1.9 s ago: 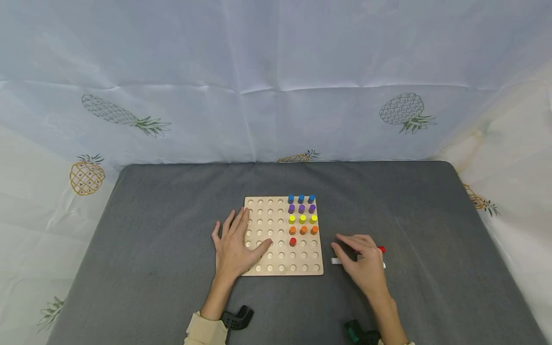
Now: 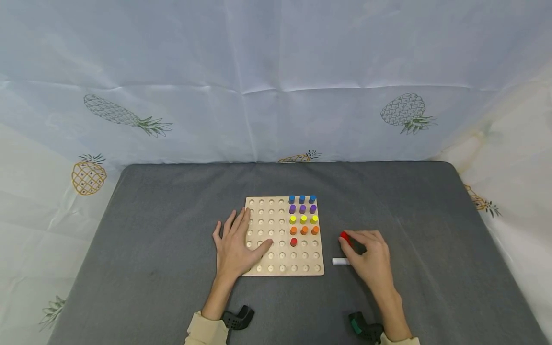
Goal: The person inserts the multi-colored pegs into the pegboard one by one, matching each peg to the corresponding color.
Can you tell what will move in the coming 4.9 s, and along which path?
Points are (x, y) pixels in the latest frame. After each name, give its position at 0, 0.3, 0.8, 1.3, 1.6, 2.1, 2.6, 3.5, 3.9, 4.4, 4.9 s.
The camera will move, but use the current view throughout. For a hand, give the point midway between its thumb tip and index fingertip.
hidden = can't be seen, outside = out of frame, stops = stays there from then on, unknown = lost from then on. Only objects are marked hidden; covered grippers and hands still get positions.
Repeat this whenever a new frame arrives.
red wooden peg: (346, 237) (339, 235) (333, 235) (324, 235) (319, 235) (311, 238) (305, 240) stops
right hand: (344, 240) (339, 238) (332, 239) (323, 241) (319, 241) (309, 244) (304, 245) (303, 246) (312, 245) (333, 243) (356, 244)

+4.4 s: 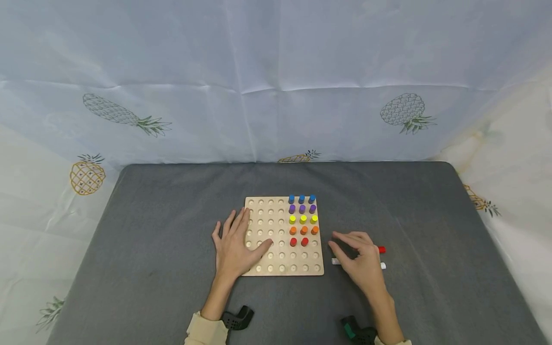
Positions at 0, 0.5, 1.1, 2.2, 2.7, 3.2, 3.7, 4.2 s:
red wooden peg: (382, 249) (382, 249) (375, 250) (376, 245) (370, 237) (358, 235) (348, 235) (333, 237)
right hand: (333, 243) (356, 244) (374, 251) (371, 245) (369, 240) (359, 239) (348, 240) (331, 243)

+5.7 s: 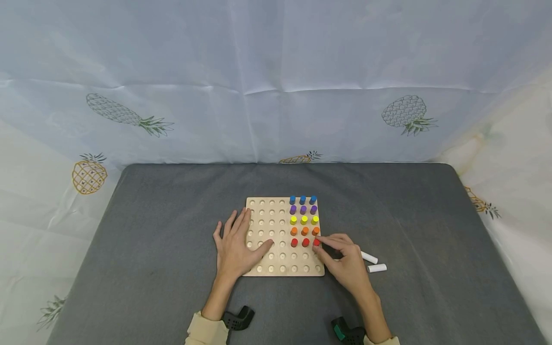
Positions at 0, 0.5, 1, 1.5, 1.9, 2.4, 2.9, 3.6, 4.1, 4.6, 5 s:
white wooden peg: (342, 262) (342, 262) (342, 262) (342, 262) (342, 263) (338, 262) (338, 260) (336, 256) (329, 252) (322, 252) (317, 253)
right hand: (315, 247) (318, 247) (330, 253) (335, 264) (336, 268) (335, 266) (334, 263) (332, 258) (327, 257) (322, 257) (317, 258)

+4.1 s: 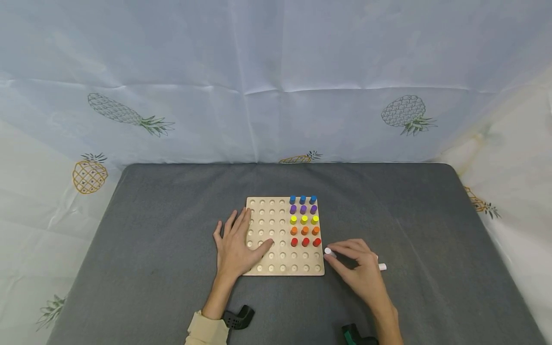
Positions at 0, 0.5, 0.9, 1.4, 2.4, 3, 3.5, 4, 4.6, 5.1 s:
white wooden peg: (329, 251) (322, 251) (317, 252) (310, 253) (294, 256) stops
right hand: (327, 257) (322, 257) (317, 257) (308, 258) (292, 261) (292, 260) (306, 258) (329, 255) (355, 253) (366, 256)

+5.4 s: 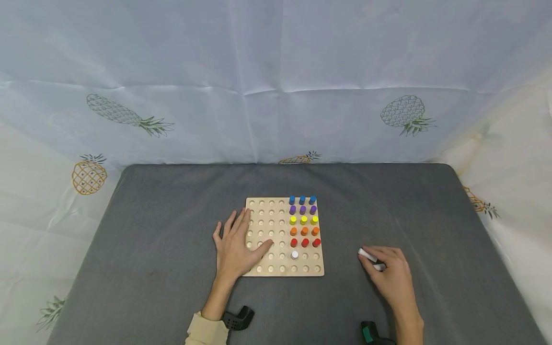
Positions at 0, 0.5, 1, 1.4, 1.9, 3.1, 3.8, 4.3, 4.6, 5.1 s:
white wooden peg: (367, 255) (366, 254) (360, 251) (355, 247) (346, 247) (325, 251) (308, 254) stops
right hand: (364, 256) (363, 254) (357, 252) (355, 249) (346, 251) (324, 256) (307, 260) stops

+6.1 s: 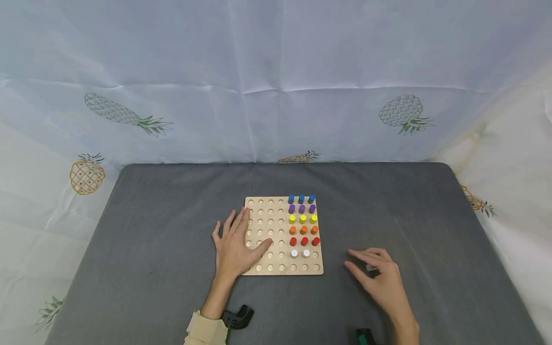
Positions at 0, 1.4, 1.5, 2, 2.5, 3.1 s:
white wooden peg: (372, 267) (374, 266) (375, 265) (366, 257) (349, 253) (327, 252)
right hand: (350, 262) (373, 268) (374, 268) (368, 263) (350, 259) (327, 258)

